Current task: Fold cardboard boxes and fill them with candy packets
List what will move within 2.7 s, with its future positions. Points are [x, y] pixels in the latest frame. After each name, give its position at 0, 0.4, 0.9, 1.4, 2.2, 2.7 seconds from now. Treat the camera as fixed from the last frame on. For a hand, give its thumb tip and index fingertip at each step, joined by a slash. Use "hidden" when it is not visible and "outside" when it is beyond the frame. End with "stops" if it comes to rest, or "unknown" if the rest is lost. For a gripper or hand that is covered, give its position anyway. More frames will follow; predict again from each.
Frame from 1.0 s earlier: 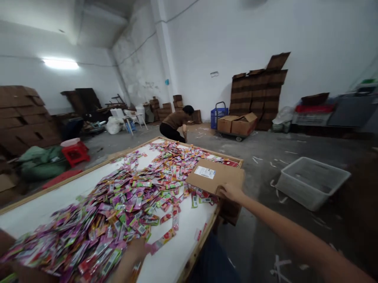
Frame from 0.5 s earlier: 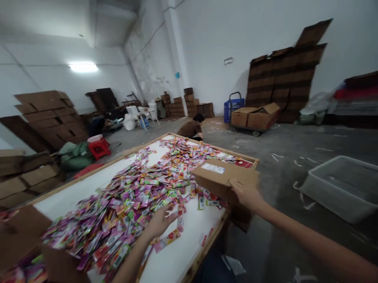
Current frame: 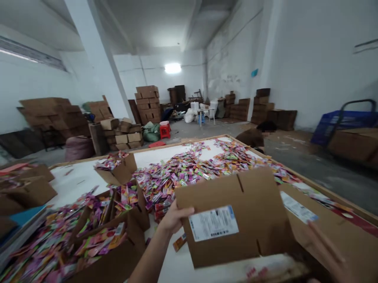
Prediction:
small brown cardboard box with white label: [233, 220] [220, 250] [218, 224] [212, 213] [211, 207] [211, 212]
left hand: [196, 211]/[195, 198] [179, 230]/[181, 246] [192, 223]/[194, 217] [210, 205]/[209, 192] [211, 196]/[211, 199] [223, 181]/[216, 187]

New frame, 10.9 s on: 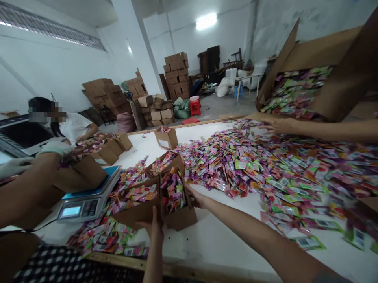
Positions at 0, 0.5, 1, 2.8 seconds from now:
small brown cardboard box with white label: [176, 198] [175, 197] [178, 201] [179, 190]
handful of colorful candy packets: hidden [237, 174] [177, 173] hidden
left hand: [154, 205]/[144, 207] [187, 200]/[183, 193] [190, 211]/[185, 199] [241, 199]/[222, 182]
right hand: [185, 183]/[179, 192] [231, 175]/[228, 173] [170, 177]/[173, 176] [291, 190]/[284, 183]

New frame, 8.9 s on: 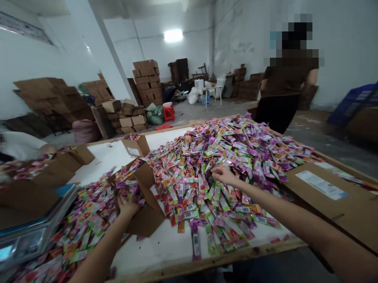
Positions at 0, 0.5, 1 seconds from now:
small brown cardboard box with white label: [139, 200] [137, 195] [135, 189]
right hand: [212, 175]/[211, 174] [252, 179]/[250, 179] [242, 224]/[250, 196]

